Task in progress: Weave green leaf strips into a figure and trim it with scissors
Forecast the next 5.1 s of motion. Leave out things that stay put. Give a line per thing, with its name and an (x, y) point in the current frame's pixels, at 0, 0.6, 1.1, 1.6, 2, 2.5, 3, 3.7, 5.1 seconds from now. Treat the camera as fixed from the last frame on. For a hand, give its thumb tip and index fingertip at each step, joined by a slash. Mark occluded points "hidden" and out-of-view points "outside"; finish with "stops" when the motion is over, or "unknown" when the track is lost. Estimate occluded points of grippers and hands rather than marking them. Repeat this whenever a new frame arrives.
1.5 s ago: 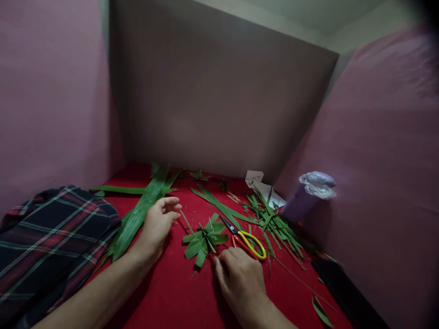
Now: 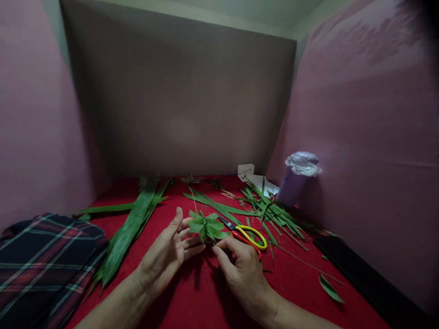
woven green leaf figure: (205, 227) (203, 223) (201, 224) (208, 208) (225, 259) (221, 277) (217, 276) (181, 216) (184, 212)
scissors with red and yellow handles: (238, 231) (238, 231) (238, 231) (238, 231) (238, 231) (238, 231) (238, 231) (233, 227) (230, 251)
left hand: (184, 210)/(200, 221) (203, 231)/(202, 219) (197, 223)/(196, 215) (181, 226)/(192, 206) (187, 216)/(202, 230) (212, 261)/(223, 250) (218, 268)/(218, 252) (180, 216)/(172, 206) (181, 215)/(180, 205)
right hand: (217, 247)/(215, 258) (214, 253)/(211, 263) (214, 253)/(210, 263) (229, 235)/(225, 240) (230, 239)/(228, 232) (233, 242)/(225, 239) (245, 222)/(231, 219) (240, 233)/(237, 226) (228, 264)/(225, 251)

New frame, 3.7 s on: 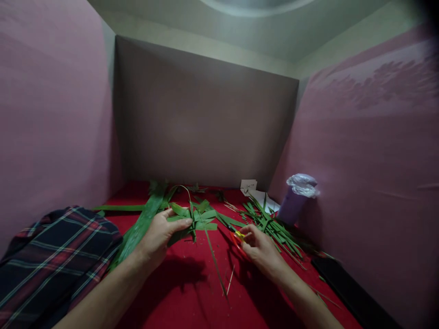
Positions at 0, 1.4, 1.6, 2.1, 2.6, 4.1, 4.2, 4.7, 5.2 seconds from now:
scissors with red and yellow handles: (237, 236) (236, 253) stops
right hand: (243, 243)/(240, 236) (234, 264)/(229, 256) (233, 265)/(230, 257) (232, 265)/(230, 256) (227, 267)/(232, 256) (234, 267)/(232, 259) stops

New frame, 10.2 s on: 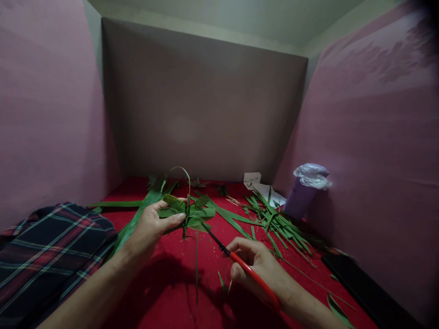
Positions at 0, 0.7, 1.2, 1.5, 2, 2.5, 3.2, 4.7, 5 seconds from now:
left hand: (186, 213)/(182, 202) (187, 214)/(183, 202) (187, 213)/(183, 202) (188, 214)/(183, 203) (188, 215)/(183, 203) (186, 212)/(180, 205) (185, 214)/(175, 205) (194, 219)/(188, 212) (194, 221)/(189, 212)
right hand: (223, 275)/(232, 264) (222, 275)/(231, 265) (225, 272)/(232, 264) (227, 270)/(232, 263) (222, 271)/(231, 266) (231, 260)/(228, 256) (228, 265)/(222, 253) stops

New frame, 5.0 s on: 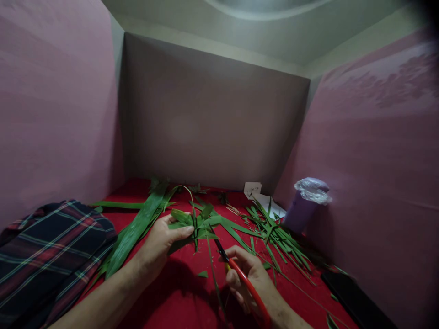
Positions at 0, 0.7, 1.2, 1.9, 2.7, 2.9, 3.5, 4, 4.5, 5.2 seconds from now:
right hand: (227, 272)/(222, 265) (227, 273)/(223, 265) (228, 276)/(224, 266) (228, 282)/(226, 270) (228, 285)/(225, 272) (229, 285)/(226, 269) (229, 282)/(225, 270) stops

